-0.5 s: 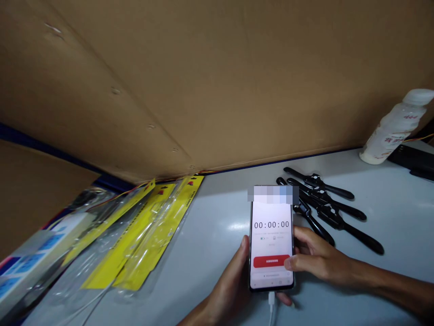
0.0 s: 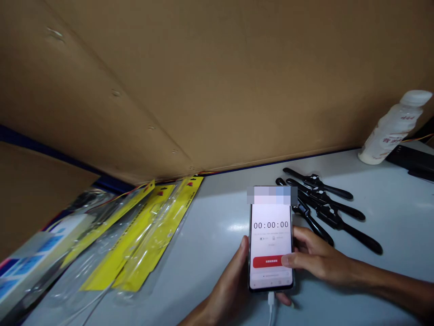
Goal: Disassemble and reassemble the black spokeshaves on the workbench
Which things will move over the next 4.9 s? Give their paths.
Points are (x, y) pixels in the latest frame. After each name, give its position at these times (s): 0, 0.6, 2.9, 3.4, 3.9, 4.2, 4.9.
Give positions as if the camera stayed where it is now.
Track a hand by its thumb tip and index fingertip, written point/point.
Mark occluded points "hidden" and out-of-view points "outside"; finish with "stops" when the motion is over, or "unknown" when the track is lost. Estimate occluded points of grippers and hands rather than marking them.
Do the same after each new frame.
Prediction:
smartphone with timer screen: (271, 239) (271, 240) hidden (207, 198) stops
black spokeshave: (303, 210) (303, 210) (303, 210) (305, 210) (295, 214) (294, 220) (284, 230)
right hand: (276, 263)/(263, 250) (275, 249)/(272, 254) (270, 257)/(267, 257) (296, 214)/(295, 208) (299, 221)/(292, 205) (302, 205)/(301, 203) (286, 220)/(291, 220)

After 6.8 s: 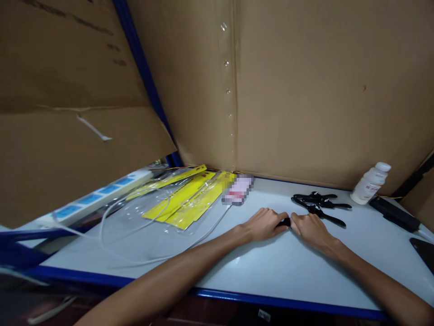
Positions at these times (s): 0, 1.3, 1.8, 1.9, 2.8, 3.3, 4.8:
left hand: (284, 229)/(285, 222) (288, 234)/(286, 224) (285, 237)/(283, 228) (285, 238)/(284, 228) (280, 237)/(281, 230) (279, 237)/(283, 228) (279, 233)/(282, 229)
right hand: (294, 221)/(295, 226) (297, 226)/(297, 230) (298, 232)/(293, 237) (300, 236)/(292, 240) (291, 226)/(287, 231) (289, 229)/(284, 231) (287, 232)/(285, 230)

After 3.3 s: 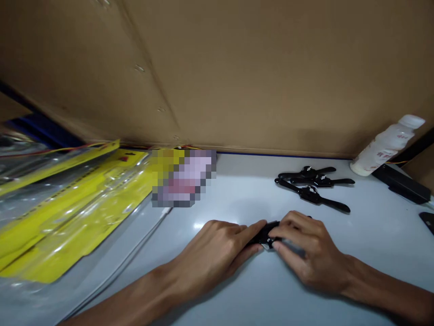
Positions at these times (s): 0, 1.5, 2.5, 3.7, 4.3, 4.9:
silver thumb screw: (270, 242) (272, 234) (270, 232) (271, 234) (271, 232) (272, 224)
left hand: (261, 245)/(267, 226) (260, 241)/(264, 229) (256, 233)/(262, 226) stops
right hand: (275, 240)/(267, 241) (272, 240)/(269, 240) (283, 232)/(263, 232) (287, 238)/(264, 234) (284, 239)/(265, 232) (268, 236)/(274, 232)

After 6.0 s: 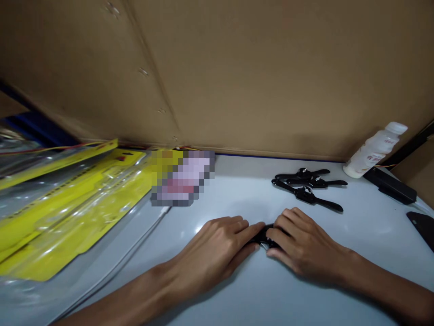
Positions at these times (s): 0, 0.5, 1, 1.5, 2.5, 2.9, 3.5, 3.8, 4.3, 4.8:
black spokeshave: (267, 236) (266, 235) (270, 240) (272, 254) (265, 236) (259, 222) (238, 190) (242, 187) stops
black spokeshave: (305, 196) (305, 196) (305, 196) (305, 196) (305, 196) (305, 196) (310, 197) (309, 198) (284, 243) (277, 247)
flat steel blade: hidden hidden (284, 198) (280, 210) stops
black cap plate: hidden hidden (291, 200) (288, 209) (294, 215) (290, 214) stops
silver thumb screw: hidden hidden hidden hidden (291, 209) (297, 198) (299, 206) stops
left hand: (256, 241)/(262, 234) (256, 240)/(262, 233) (256, 249)/(260, 238) (260, 258)/(249, 256) (255, 243)/(238, 241) (249, 228)/(232, 231) (229, 198)/(219, 204) (230, 199)/(230, 189) (261, 245)/(265, 226) (263, 258)/(267, 240)
right hand: (264, 249)/(270, 241) (272, 247)/(269, 243) (286, 204)/(285, 205) (285, 204)/(291, 209) (294, 208)/(294, 214) (303, 195)/(297, 199) (326, 208)/(317, 204) (322, 207)/(319, 204) (305, 248)/(300, 242) (288, 242)/(279, 237)

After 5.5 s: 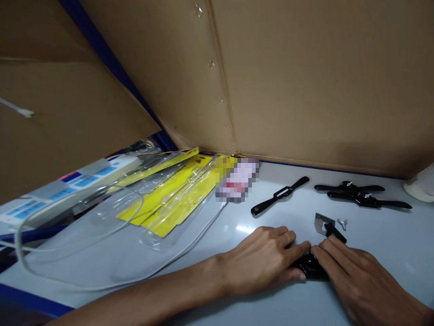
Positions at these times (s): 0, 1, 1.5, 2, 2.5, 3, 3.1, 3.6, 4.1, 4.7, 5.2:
flat steel blade: hidden hidden hidden hidden hidden hidden hidden hidden hidden (324, 227) (304, 201)
left hand: (307, 281)/(307, 249) (305, 280)/(308, 255) (303, 275)/(305, 254) (303, 273)/(306, 257) (302, 272)/(307, 255) (303, 273)/(305, 257) (303, 273)/(305, 257) (304, 272)/(304, 256) (304, 272)/(301, 257) (301, 270)/(305, 255) (298, 270)/(305, 254)
right hand: (343, 269)/(313, 264) (339, 262)/(324, 272) (340, 259)/(319, 261) (341, 263)/(319, 270) (342, 263)/(328, 277) (328, 266)/(313, 275) (320, 265)/(315, 269) (318, 263)/(317, 268) (318, 260)/(310, 252) (329, 226)/(328, 230) (332, 220)/(330, 218)

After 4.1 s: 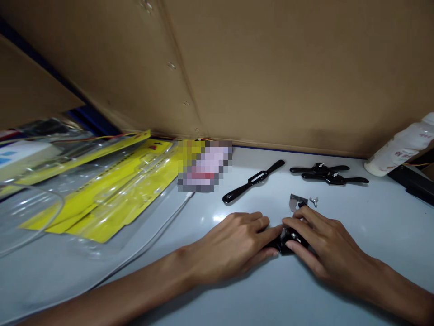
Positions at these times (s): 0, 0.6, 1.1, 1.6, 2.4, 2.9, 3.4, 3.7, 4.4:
black spokeshave: (289, 240) (292, 241) (291, 241) (282, 219) (269, 195) stops
black spokeshave: (336, 179) (336, 179) (336, 179) (334, 179) (310, 226) (289, 241) (288, 241) (288, 244) (291, 243)
flat steel blade: hidden (298, 206) (280, 184) stops
black cap plate with screw: hidden (305, 205) (310, 205) (290, 180) stops
left hand: (278, 249)/(277, 237) (276, 248)/(281, 234) (273, 249)/(281, 233) (264, 224)/(270, 217) (258, 202)/(267, 195) (280, 257)/(284, 235) (282, 259)/(283, 236) (281, 258)/(283, 236) (279, 255)/(282, 238)
right hand: (292, 237)/(284, 231) (302, 204)/(301, 209) (305, 199)/(303, 197) (353, 185)/(343, 182) (335, 224)/(321, 224) (292, 233)/(304, 240) (296, 232)/(298, 244) (299, 237)/(295, 248) (309, 239)/(295, 245)

